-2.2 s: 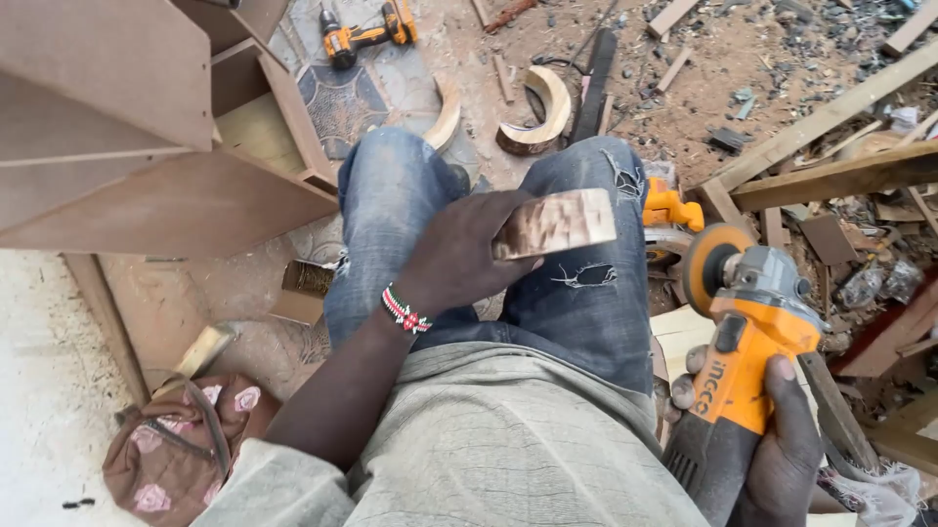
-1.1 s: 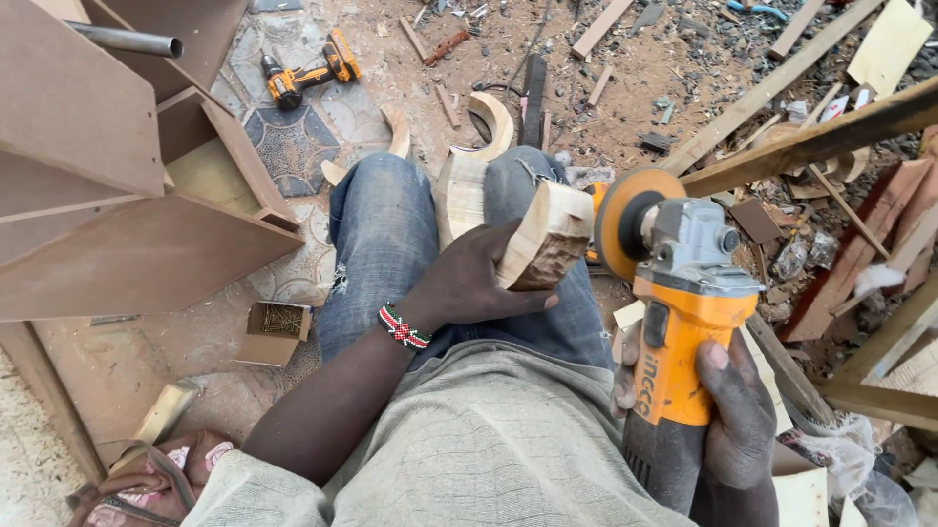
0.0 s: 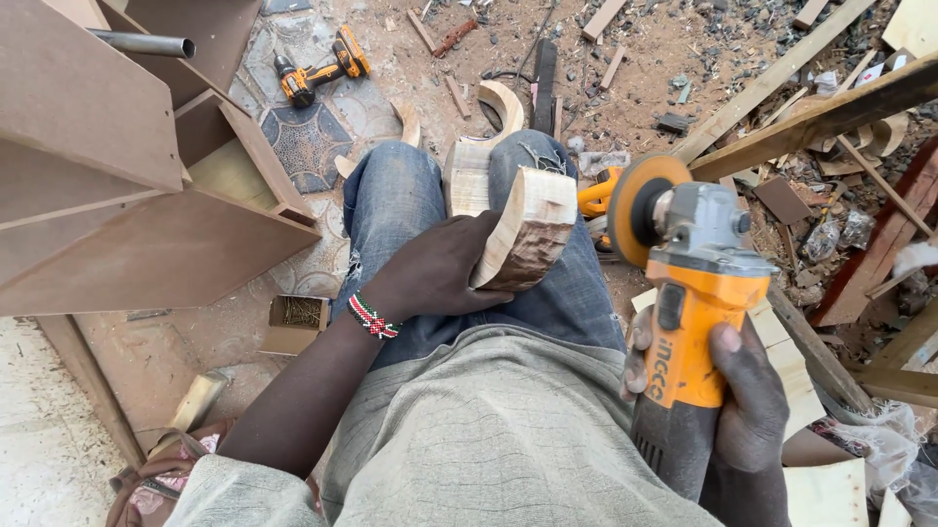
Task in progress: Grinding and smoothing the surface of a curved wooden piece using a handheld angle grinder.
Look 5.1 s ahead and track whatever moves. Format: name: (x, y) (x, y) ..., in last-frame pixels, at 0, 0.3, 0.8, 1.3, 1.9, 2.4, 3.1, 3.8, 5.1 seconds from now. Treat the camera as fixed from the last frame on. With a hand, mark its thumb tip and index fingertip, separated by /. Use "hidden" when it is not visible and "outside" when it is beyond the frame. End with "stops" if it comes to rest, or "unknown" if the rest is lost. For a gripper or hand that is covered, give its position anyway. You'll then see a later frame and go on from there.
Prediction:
orange angle grinder: (696, 312) (670, 318) (648, 305) (625, 311) (659, 303) (658, 303) (640, 311) (635, 312) (638, 321)
long curved wooden piece: (525, 230) (538, 216) (529, 217) (510, 222) (528, 224) (531, 225) (519, 223) (519, 218) (518, 257)
left hand: (512, 301)/(513, 216) (538, 285)/(528, 218) (554, 279)/(536, 216) (549, 279)/(539, 233) (548, 283)/(533, 228) (550, 285)/(533, 226) (552, 280)/(543, 232) (548, 278)/(537, 222) (535, 312)/(528, 245)
right hand: (724, 332)/(661, 294) (688, 329)/(642, 287) (669, 306)/(621, 290) (646, 313)/(604, 281) (679, 302)/(634, 289) (681, 306)/(643, 281) (658, 313)/(617, 284) (652, 316)/(620, 281) (661, 319)/(609, 297)

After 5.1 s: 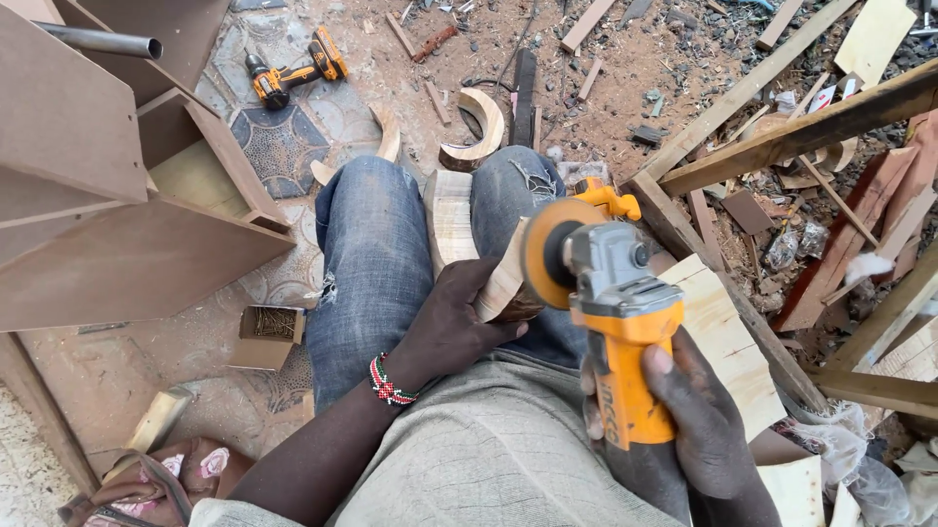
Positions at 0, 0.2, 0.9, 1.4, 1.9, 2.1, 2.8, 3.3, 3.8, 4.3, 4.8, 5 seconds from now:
orange angle grinder: (630, 348) (651, 333) (630, 351) (639, 352) (650, 347) (639, 352) (630, 345) (646, 342) (625, 350) (607, 348) (620, 346) (645, 336)
long curved wooden piece: (504, 275) (519, 274) (506, 274) (510, 266) (516, 257) (509, 255) (505, 257) (510, 254) (500, 254) (493, 255) (502, 271) (510, 273)
left hand: (521, 331)/(514, 264) (520, 331)/(511, 266) (520, 330)/(511, 264) (521, 325)/(505, 252) (522, 320)/(503, 248) (522, 317)/(504, 247) (524, 318)/(506, 246) (519, 317)/(508, 249) (520, 316)/(501, 243) (520, 315)/(504, 247) (521, 328)/(507, 256) (523, 327)/(512, 254)
right hand: (654, 350)/(599, 322) (681, 331)/(623, 321) (653, 353)/(608, 319) (661, 351)/(613, 323) (671, 350)/(623, 314) (663, 351)/(615, 316) (657, 348)/(600, 308) (677, 340)/(621, 347) (651, 355)/(601, 322) (629, 350)/(587, 310) (644, 347)/(596, 314) (671, 338)/(621, 320)

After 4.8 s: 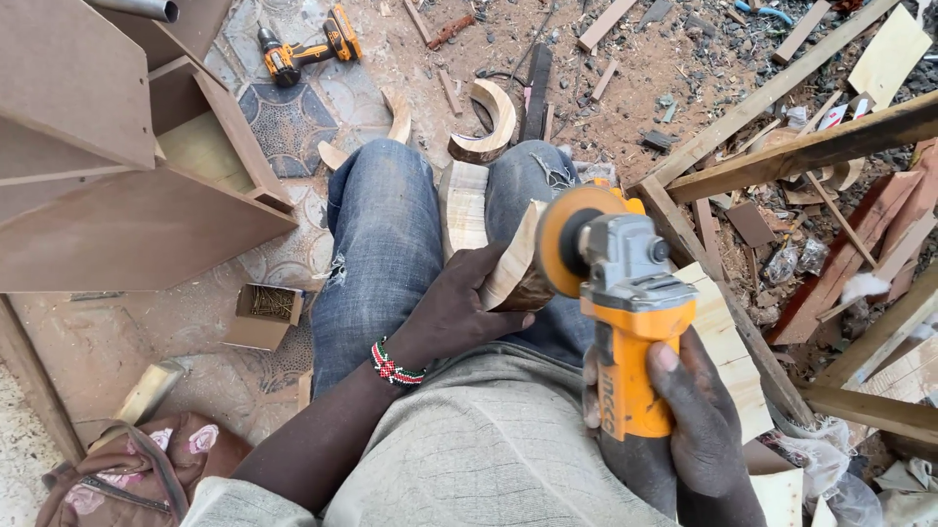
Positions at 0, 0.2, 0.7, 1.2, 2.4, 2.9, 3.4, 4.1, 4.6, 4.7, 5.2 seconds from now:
orange angle grinder: (635, 346) (660, 337) (667, 345) (645, 349) (624, 362) (622, 367) (624, 367) (641, 347) (641, 350) (634, 353) (643, 350)
long curved wooden piece: (513, 263) (522, 266) (527, 286) (469, 210) stops
left hand: (528, 323)/(519, 249) (532, 321)/(526, 247) (535, 342)/(532, 273) (545, 302)/(536, 246) (540, 294)/(534, 237) (531, 293)/(527, 226) (534, 290)/(525, 225) (539, 297)/(528, 239) (537, 299)/(525, 242) stops
right hand: (660, 348)/(611, 312) (687, 341)/(635, 320) (697, 345)/(632, 326) (672, 351)/(612, 315) (640, 369)/(610, 314) (635, 372)/(609, 320) (636, 377)/(615, 323) (668, 351)/(621, 307) (669, 354)/(615, 321) (660, 356)/(611, 309) (670, 352)/(624, 299)

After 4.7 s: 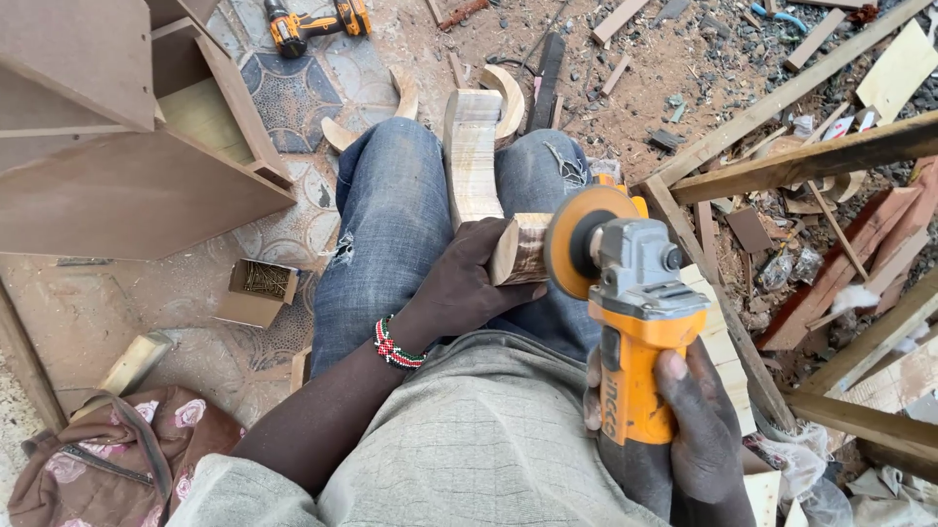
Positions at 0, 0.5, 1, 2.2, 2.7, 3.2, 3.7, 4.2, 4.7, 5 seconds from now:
orange angle grinder: (642, 351) (651, 349) (651, 348) (675, 361) (684, 372) (680, 383) (653, 370) (633, 371) (627, 370) (657, 357)
long curved wooden piece: (475, 199) (475, 201) (472, 205) (467, 195) (472, 172) (474, 177) (470, 166) stops
left hand: (542, 294)/(531, 237) (541, 296)/(532, 240) (543, 300)/(535, 245) (542, 303)/(539, 245) (539, 275)/(556, 240) (554, 297)/(556, 264) (541, 259)/(557, 230) (537, 260)/(557, 220) (536, 260)/(558, 219) (551, 265)/(560, 228)
right hand: (670, 356)/(620, 306) (680, 352)/(633, 297) (678, 355)/(631, 310) (719, 361)/(640, 319) (723, 374)/(659, 344) (721, 389)/(647, 331) (686, 373)/(617, 332) (654, 372)/(612, 321) (649, 376)/(607, 325) (688, 358)/(631, 327)

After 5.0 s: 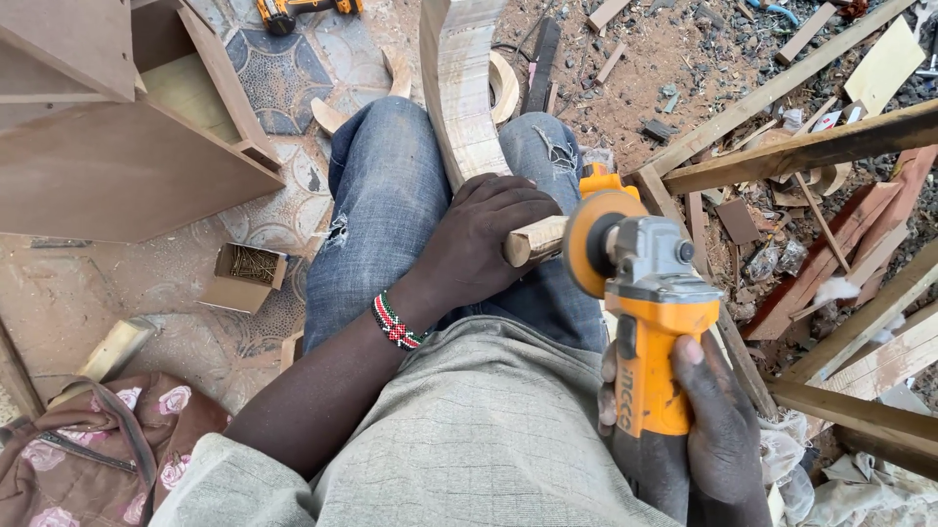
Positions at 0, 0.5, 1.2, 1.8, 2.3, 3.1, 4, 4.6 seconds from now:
orange angle grinder: (657, 340) (654, 331) (620, 344) (616, 345) (637, 327) (643, 325) (633, 333) (625, 341)
left hand: (548, 248)/(558, 211) (533, 241)/(553, 215) (525, 250)/(548, 208) (525, 246)/(545, 207) (532, 243)/(549, 215) (530, 241)/(549, 217) (533, 246)/(547, 217) (534, 254)/(546, 211)
right hand: (689, 340)/(630, 309) (686, 326)/(641, 283) (641, 352)/(604, 307) (640, 348)/(603, 305) (667, 325)/(612, 290) (672, 320)/(629, 276) (659, 336)/(620, 292) (654, 343)/(606, 299)

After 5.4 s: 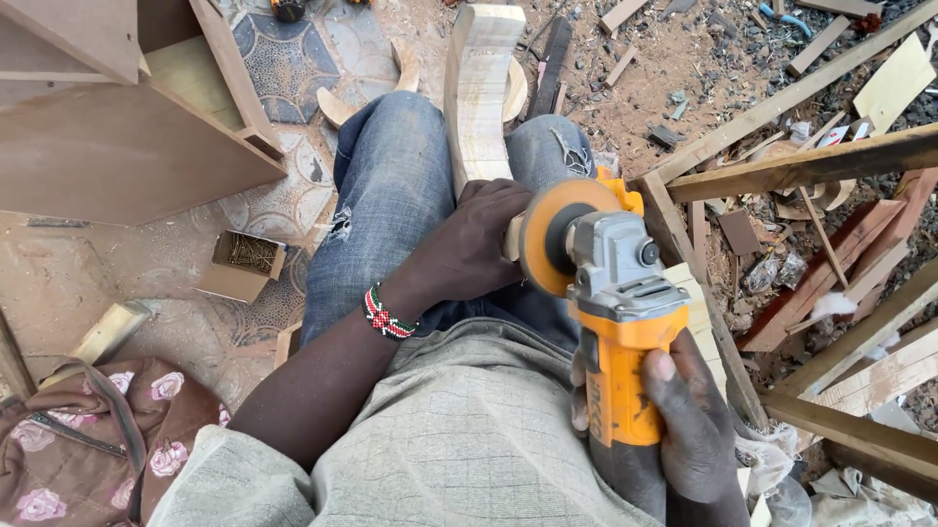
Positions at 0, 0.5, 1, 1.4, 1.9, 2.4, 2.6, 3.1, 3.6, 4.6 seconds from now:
orange angle grinder: (627, 351) (636, 348) (706, 351) (704, 354) (709, 347) (718, 343) (684, 331) (683, 329) (697, 347) (714, 370)
long curved wooden piece: (479, 146) (479, 160) (487, 165) (486, 190) (490, 190) (470, 149) (473, 139) (461, 171) (477, 159) (496, 227)
left hand: (536, 266)/(552, 203) (547, 274)/(549, 214) (524, 290)/(546, 220) (522, 121)/(492, 61) (530, 76)/(523, 32) (492, 99)/(408, 9) (496, 165)/(407, 38) (474, 151)/(449, 115) (422, 92)/(450, 145) (462, 70)/(441, 34)
right hand: (656, 357)/(609, 304) (668, 353)/(612, 312) (748, 364)/(670, 316) (740, 368)/(676, 346) (742, 366)/(680, 341) (738, 366)/(696, 325) (702, 353)/(658, 303) (701, 349)/(657, 304) (699, 373)/(678, 323) (715, 391)/(698, 341)

